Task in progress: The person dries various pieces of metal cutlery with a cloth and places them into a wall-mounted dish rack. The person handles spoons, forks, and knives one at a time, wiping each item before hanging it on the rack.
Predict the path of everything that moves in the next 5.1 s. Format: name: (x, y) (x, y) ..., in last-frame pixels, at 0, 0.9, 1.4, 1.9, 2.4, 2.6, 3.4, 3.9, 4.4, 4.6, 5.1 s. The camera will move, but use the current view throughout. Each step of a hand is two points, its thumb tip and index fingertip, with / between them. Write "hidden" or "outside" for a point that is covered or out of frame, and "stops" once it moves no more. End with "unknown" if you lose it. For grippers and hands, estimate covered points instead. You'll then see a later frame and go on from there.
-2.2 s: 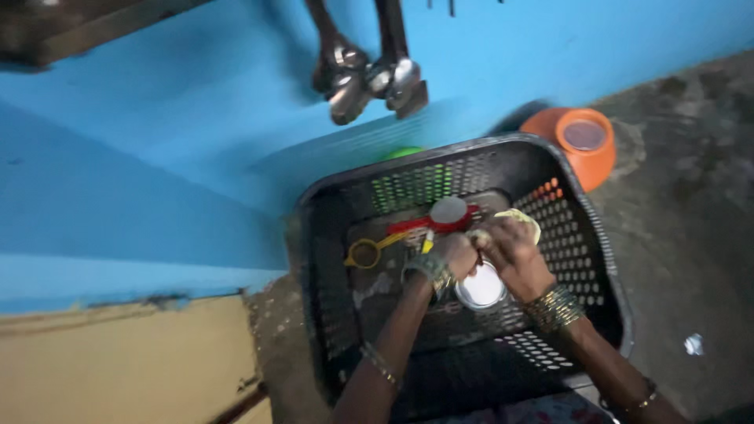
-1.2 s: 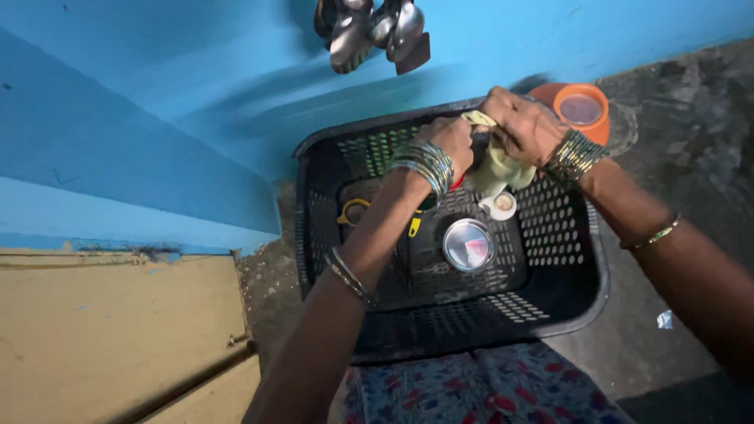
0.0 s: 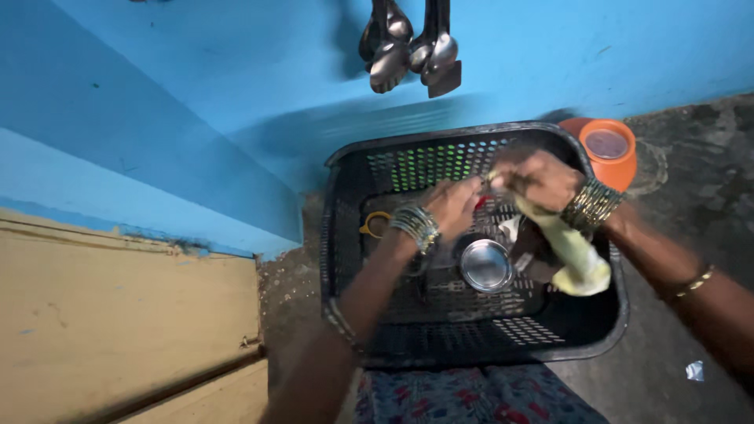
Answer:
pale green and brown cloth: (558, 245) (495, 268) (487, 179) (496, 229) (498, 251) (490, 250) (497, 193) (510, 183) (490, 213) (518, 171) (490, 192)
steel fork: (485, 183) (496, 164) (496, 116) (476, 132) (485, 142) (472, 126) (498, 168) (498, 165) (499, 162) (499, 161) (487, 161)
left hand: (472, 201)/(473, 198) (494, 203)/(491, 173) (485, 77)/(470, 106) (440, 74)/(441, 94) (464, 65)/(463, 86) (483, 120)/(488, 133) (489, 182)/(489, 195) (480, 189)/(471, 184) (496, 181)/(488, 182) (493, 185)/(490, 184) (492, 193)/(487, 178)
right hand: (498, 185)/(491, 184) (492, 171)/(485, 167) (497, 109)/(489, 131) (492, 143)/(485, 166) (511, 177)/(498, 192) (496, 179)/(484, 180) (516, 127)/(512, 129) (511, 148)/(502, 150) (514, 131)/(517, 131) (541, 122)/(539, 118) (492, 161)/(478, 167)

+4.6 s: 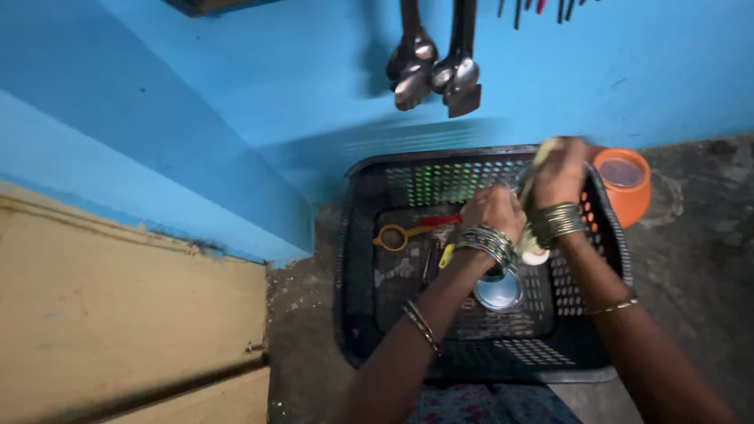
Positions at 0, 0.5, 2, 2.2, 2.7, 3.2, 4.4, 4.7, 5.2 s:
pale green and brown cloth: (536, 194) (508, 214) (488, 237) (498, 240) (489, 247) (499, 264) (635, 120) (647, 115) (662, 102)
steel fork: (518, 184) (506, 183) hidden hidden (500, 200) (455, 176) (685, 9) outside outside
left hand: (512, 207)/(509, 206) (510, 215)/(505, 199) (496, 161)/(499, 157) (500, 158)/(506, 164) (484, 149)/(496, 162) (426, 127)/(438, 136) outside/(637, 53) outside/(677, 13) outside/(681, 6)
right hand: (561, 148)/(559, 145) (512, 183)/(497, 188) (498, 191)/(492, 189) (497, 184)/(491, 178) (502, 191)/(488, 192) (504, 217)/(495, 213) (676, 31)/(685, 22) outside outside/(710, 8)

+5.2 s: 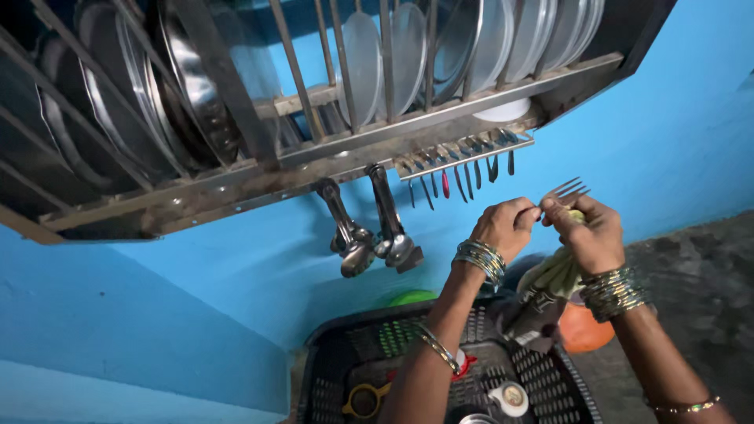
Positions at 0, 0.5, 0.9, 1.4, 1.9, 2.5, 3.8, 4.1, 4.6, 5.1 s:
pale green and brown cloth: (547, 289) (565, 258) (577, 216) (565, 221) (566, 225) (540, 213) (526, 335) outside outside outside
steel fork: (540, 208) (590, 158) (580, 131) (571, 123) (559, 126) (529, 133) (522, 165) (522, 165) hidden hidden
left hand: (534, 211)/(532, 215) (539, 186)/(540, 149) (553, 179)/(543, 128) (548, 174)/(530, 126) (537, 180)/(523, 134) (540, 192)/(530, 149) (511, 285)/(509, 245) (468, 374)/(461, 328) outside outside
right hand: (550, 203)/(552, 217) (616, 152)/(611, 162) (607, 122)/(606, 132) (599, 116)/(595, 122) (581, 115)/(582, 116) (535, 126)/(544, 121) (513, 251)/(500, 241) (469, 340)/(459, 327) outside/(453, 395) outside

